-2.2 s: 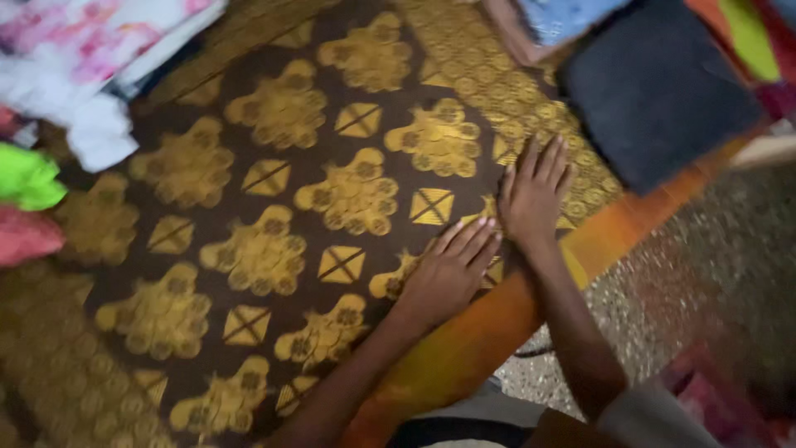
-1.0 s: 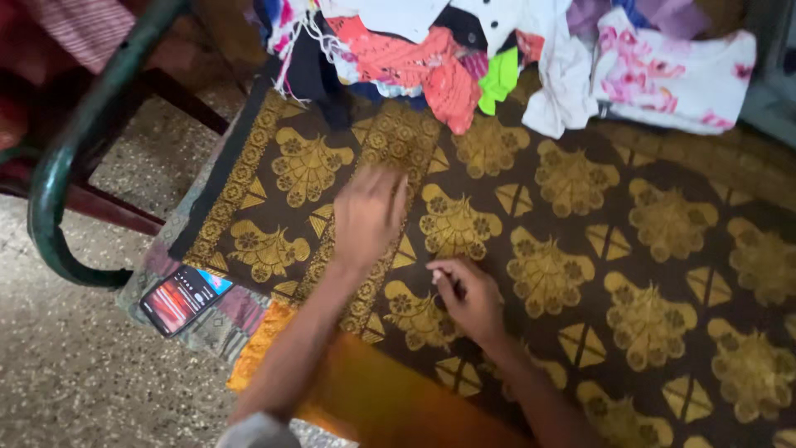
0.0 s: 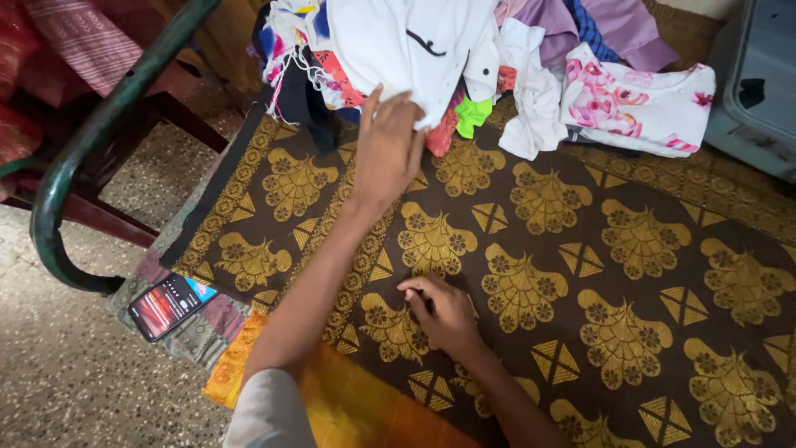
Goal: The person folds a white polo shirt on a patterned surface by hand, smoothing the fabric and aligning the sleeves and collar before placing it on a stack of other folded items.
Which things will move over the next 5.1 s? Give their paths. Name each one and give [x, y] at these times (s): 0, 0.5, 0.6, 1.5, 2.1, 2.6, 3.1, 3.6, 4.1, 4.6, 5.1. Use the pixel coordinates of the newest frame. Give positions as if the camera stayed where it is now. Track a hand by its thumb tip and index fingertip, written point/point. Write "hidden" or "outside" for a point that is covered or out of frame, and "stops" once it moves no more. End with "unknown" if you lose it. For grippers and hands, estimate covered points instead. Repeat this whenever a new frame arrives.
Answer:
white polo shirt with black trim: [410, 52] [421, 118] [425, 134] [418, 282] [432, 279] [430, 274] [423, 308] [426, 307] [467, 316] [632, 189] [642, 272]
left hand: [422, 126]/[419, 119] [435, 246]/[429, 232] [428, 271]/[421, 258] [412, 391]/[429, 372] [448, 156]/[451, 133] [438, 174]/[442, 133] [442, 258]/[457, 249] [399, 331]/[390, 312] [369, 252]/[376, 244] [501, 78]/[532, 66] [457, 199]/[466, 201]
right hand: [409, 293]/[404, 287] [408, 301]/[404, 293] [405, 309]/[404, 299] [486, 339]/[472, 306] [501, 164]/[501, 132] [540, 210]/[542, 201] [523, 427]/[511, 402] [489, 273]/[508, 238] [664, 308]/[645, 298] outside outside

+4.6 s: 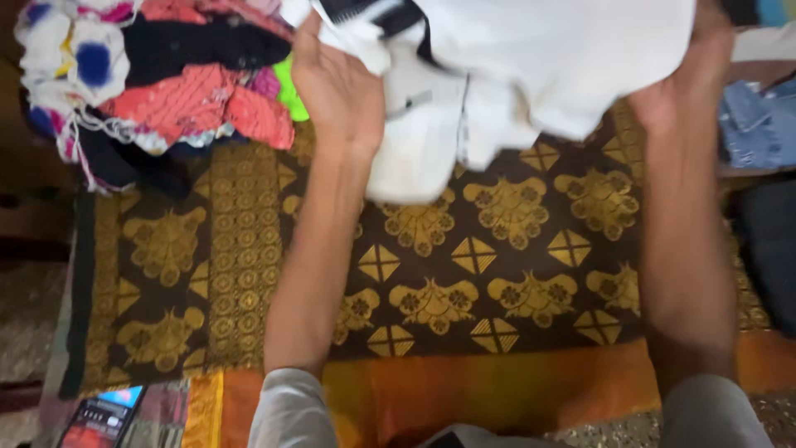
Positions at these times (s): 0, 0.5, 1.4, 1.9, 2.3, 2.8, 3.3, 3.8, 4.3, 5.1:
white polo shirt with black trim: [498, 68] [540, 144] [497, 210] [500, 212] [500, 204] [481, 186] [484, 199] [474, 198] [468, 212] [481, 278]
left hand: [309, 11]/outside [339, 163]/[353, 159] [355, 286]/[361, 294] [417, 76]/[409, 48] [450, 37]/[438, 29] [396, 55]/[374, 10] [319, 95]/[301, 84] [343, 158]/[327, 171] [363, 285]/[358, 282] [320, 420]/[310, 383]
right hand: outside [729, 198]/[739, 216] [639, 194]/[634, 174] [598, 68]/[595, 51] [560, 47]/[580, 34] [577, 45]/[592, 19] [650, 102]/[660, 91] [629, 155]/[651, 148] [580, 325]/[602, 322] [662, 441]/[678, 391]

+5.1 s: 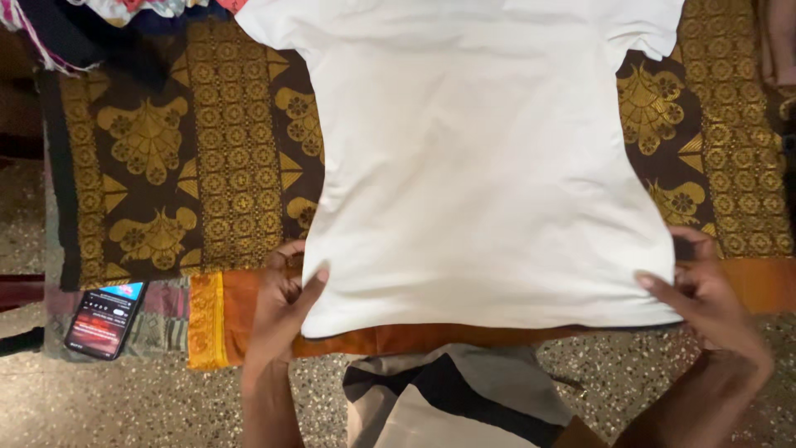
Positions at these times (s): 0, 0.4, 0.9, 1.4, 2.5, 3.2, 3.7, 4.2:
white polo shirt with black trim: [473, 143] [471, 159] [467, 145] [458, 135] [497, 109] [363, 135] [469, 120] [473, 123]
left hand: [330, 273]/[315, 249] [347, 315]/[356, 299] [304, 261]/[306, 258] [339, 98]/[326, 84] [452, 92]/[446, 84] outside [594, 111]/[603, 72] [419, 221]/[427, 204]
right hand: [626, 279]/[641, 241] [628, 315]/[613, 298] [646, 266]/[646, 238] [558, 100]/[560, 78] [427, 165]/[445, 106] [478, 133]/[447, 109] [614, 175]/[630, 155] [536, 179]/[549, 163]

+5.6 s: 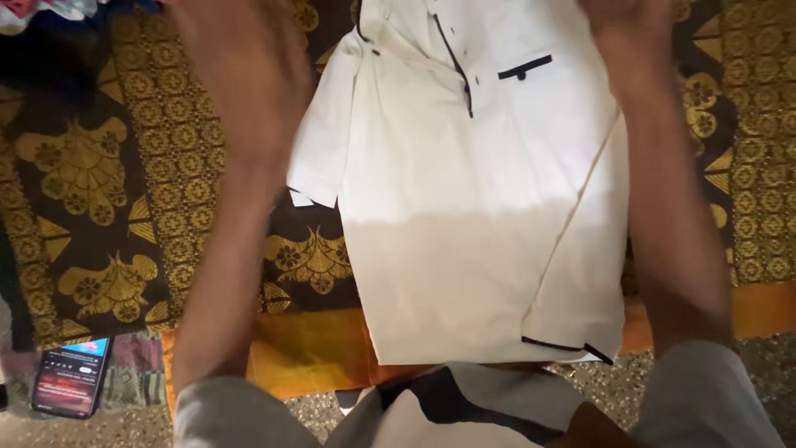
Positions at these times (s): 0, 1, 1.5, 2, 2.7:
white polo shirt with black trim: [479, 174] [446, 169] [441, 194] [456, 137] [451, 129]
left hand: [311, 51]/[271, 8] [437, 321]/[421, 279] [347, 304]/[359, 297] [300, 149]/[258, 128] [344, 145]/[341, 128]
right hand: [565, 31]/outside [543, 275]/[531, 235] [591, 267]/[595, 250] [621, 156]/[693, 101] [597, 138]/[603, 141]

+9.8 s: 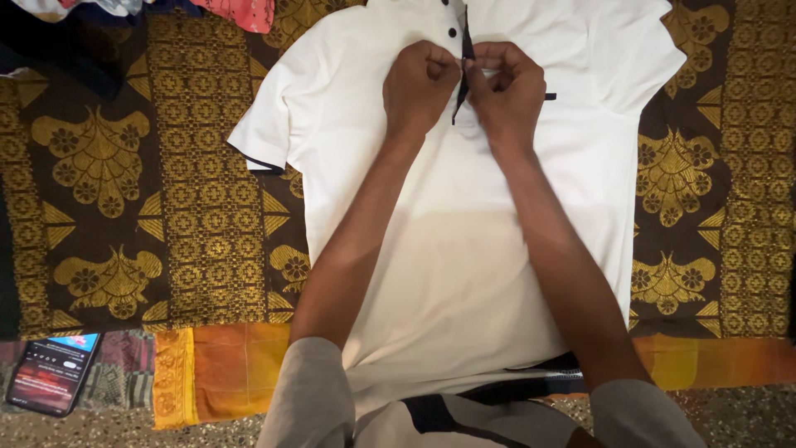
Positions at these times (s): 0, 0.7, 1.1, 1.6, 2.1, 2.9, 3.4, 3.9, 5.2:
left hand: [456, 66]/[450, 68] [460, 55]/[453, 62] [456, 57]/[450, 59] [455, 67]/[444, 63] [432, 51]/[444, 28] [447, 27]/[450, 29] [449, 24]/[446, 49] [447, 22]/[448, 36] unknown
right hand: [468, 60]/[471, 53] [469, 71]/[482, 40] [468, 66]/[476, 42] [473, 65]/[479, 40] [451, 41]/[471, 29] [470, 21]/[468, 23] [461, 36]/[463, 20] [460, 31]/[466, 13] [464, 9]/[478, 13]

